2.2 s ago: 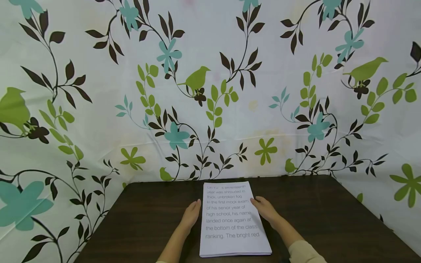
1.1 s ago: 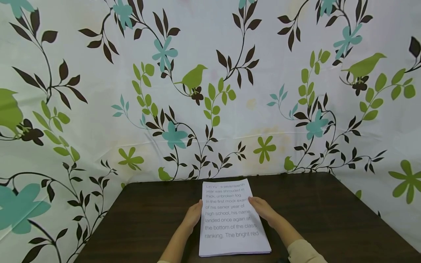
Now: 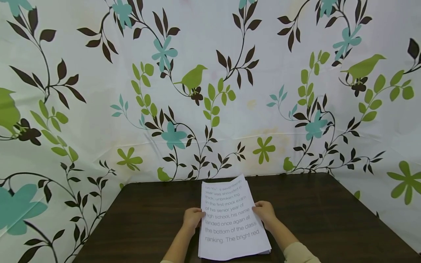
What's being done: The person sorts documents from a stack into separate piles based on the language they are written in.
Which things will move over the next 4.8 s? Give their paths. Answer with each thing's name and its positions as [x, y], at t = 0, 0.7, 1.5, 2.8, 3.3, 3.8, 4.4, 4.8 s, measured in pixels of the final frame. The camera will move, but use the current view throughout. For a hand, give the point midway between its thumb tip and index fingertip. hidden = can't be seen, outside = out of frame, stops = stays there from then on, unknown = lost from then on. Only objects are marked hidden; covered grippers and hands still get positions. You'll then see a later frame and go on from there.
white sheet with English text: [229, 215] [228, 209] [207, 197] [163, 201] [162, 208] [162, 215] [164, 221] [163, 220]
left hand: [203, 216] [199, 212] [176, 199] unknown
right hand: [252, 212] [253, 208] [233, 194] [190, 199] [188, 208] [188, 217] [188, 223] [188, 222]

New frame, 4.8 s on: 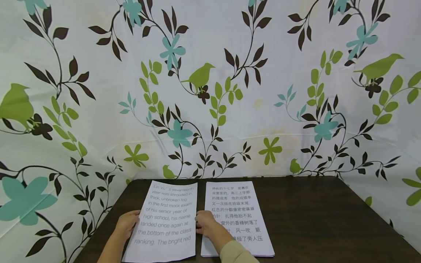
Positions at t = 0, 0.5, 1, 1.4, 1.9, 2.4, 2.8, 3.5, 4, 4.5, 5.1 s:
left hand: [134, 219] [132, 214] [137, 210] [144, 202] [159, 198] [178, 196] [188, 197] [199, 208] [201, 212] stops
right hand: [192, 220] [192, 218] [192, 216] [199, 209] [213, 200] [231, 194] [241, 192] [262, 203] [264, 212] [263, 219] [263, 216]

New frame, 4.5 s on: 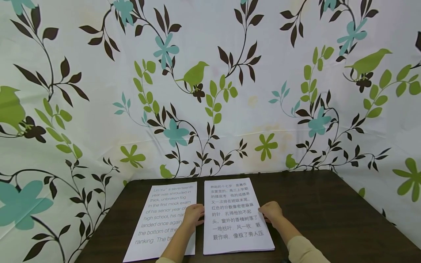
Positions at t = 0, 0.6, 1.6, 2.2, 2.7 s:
white sheet with Chinese text: [233, 213] [233, 212] [234, 211] [236, 206] [246, 197]
left hand: [201, 210] [201, 209] [205, 217] [206, 212] [215, 202]
right hand: [261, 214] [261, 212] [257, 213] [261, 207] [272, 198]

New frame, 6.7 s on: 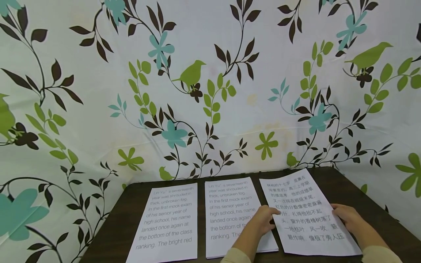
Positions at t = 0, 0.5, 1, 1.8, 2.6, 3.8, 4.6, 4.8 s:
left hand: [280, 214] [282, 212] [277, 210] [259, 200] [230, 193] [202, 204] [204, 207] [205, 206]

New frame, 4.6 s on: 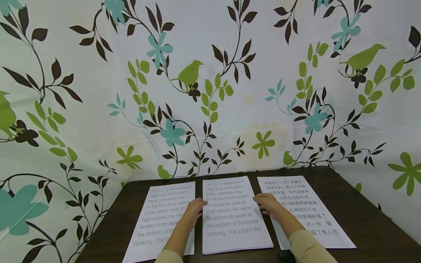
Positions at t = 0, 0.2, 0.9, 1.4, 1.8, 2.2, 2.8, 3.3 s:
white sheet with English text: [231, 211] [231, 211] [231, 210] [229, 211] [225, 210] [222, 205] [205, 196] [188, 191]
left hand: [202, 204] [202, 203] [199, 204] [200, 211] [196, 212] [192, 209] [174, 200] [156, 197]
right hand: [255, 201] [255, 201] [257, 202] [254, 208] [252, 209] [249, 204] [231, 194] [215, 189]

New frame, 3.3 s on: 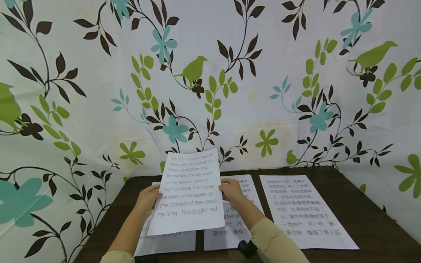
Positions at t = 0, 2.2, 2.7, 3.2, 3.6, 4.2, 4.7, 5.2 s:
white sheet with English text: [190, 188] [168, 204] [167, 208] [168, 211] stops
right hand: [217, 187] [192, 201] [191, 208] [193, 213] [193, 214] [193, 215] [194, 213] [199, 209]

